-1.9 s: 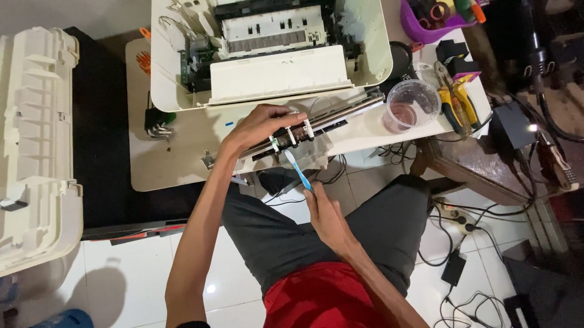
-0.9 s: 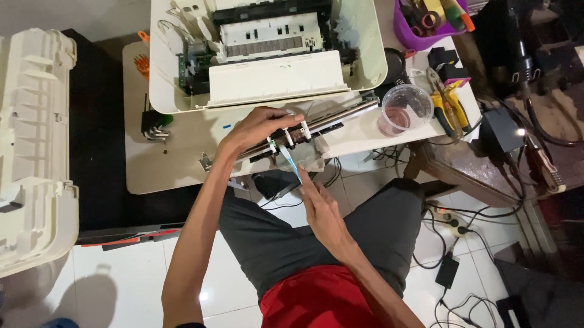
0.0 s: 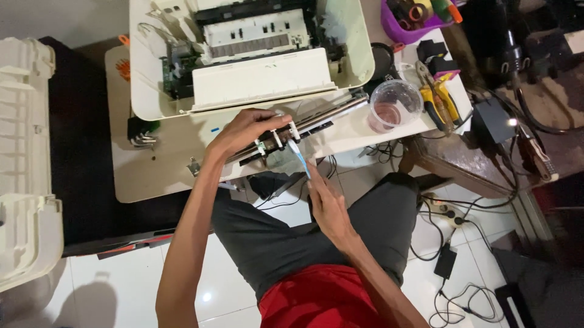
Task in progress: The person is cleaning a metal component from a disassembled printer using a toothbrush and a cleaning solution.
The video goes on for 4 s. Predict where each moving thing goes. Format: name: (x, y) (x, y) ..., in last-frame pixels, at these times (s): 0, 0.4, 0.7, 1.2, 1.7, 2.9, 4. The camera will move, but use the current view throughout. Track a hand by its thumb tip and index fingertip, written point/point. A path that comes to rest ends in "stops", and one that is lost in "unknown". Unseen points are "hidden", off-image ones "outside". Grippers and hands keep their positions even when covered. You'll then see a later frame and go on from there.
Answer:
blue and white toothbrush: (301, 160) (314, 167) (434, 126) (395, 107) (406, 106) (308, 159) (300, 163)
right hand: (309, 182)/(310, 154) (328, 195)/(327, 178) (431, 143)/(434, 129) (410, 104)/(410, 100) (416, 110)/(419, 102) (321, 178)/(316, 165) (312, 180)/(307, 166)

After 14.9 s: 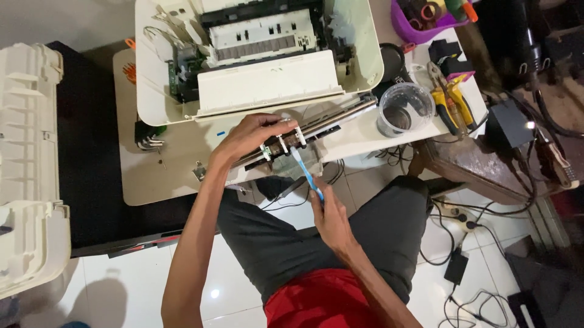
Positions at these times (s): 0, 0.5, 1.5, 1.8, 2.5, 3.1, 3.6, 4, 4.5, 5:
right hand: (314, 197)/(313, 185) (315, 197)/(315, 182) (301, 194)/(301, 182) (302, 193)/(302, 180) (305, 193)/(305, 177) (311, 192)/(308, 181) (316, 194)/(312, 183) (314, 192)/(311, 179) (316, 193)/(312, 182) (312, 191)/(310, 178)

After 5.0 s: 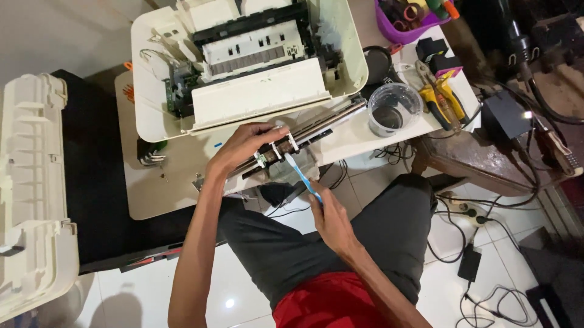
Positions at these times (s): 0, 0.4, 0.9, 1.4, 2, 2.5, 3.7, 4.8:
blue and white toothbrush: (302, 176) (301, 177) (302, 174) (302, 172) (301, 175) (307, 179) (304, 174) (321, 187)
left hand: (291, 128)/(289, 127) (289, 128)/(287, 127) (288, 128)/(286, 126) (290, 129)/(290, 128) (283, 132)/(284, 132) (285, 133)/(287, 131) (287, 131)/(286, 130) (284, 137)/(284, 142)
right hand: (308, 195)/(305, 182) (307, 198)/(305, 182) (309, 198)/(307, 186) (311, 193)/(307, 182) (310, 198)/(306, 184) (314, 200)/(312, 186) (313, 198)/(310, 186) (329, 204)/(327, 192)

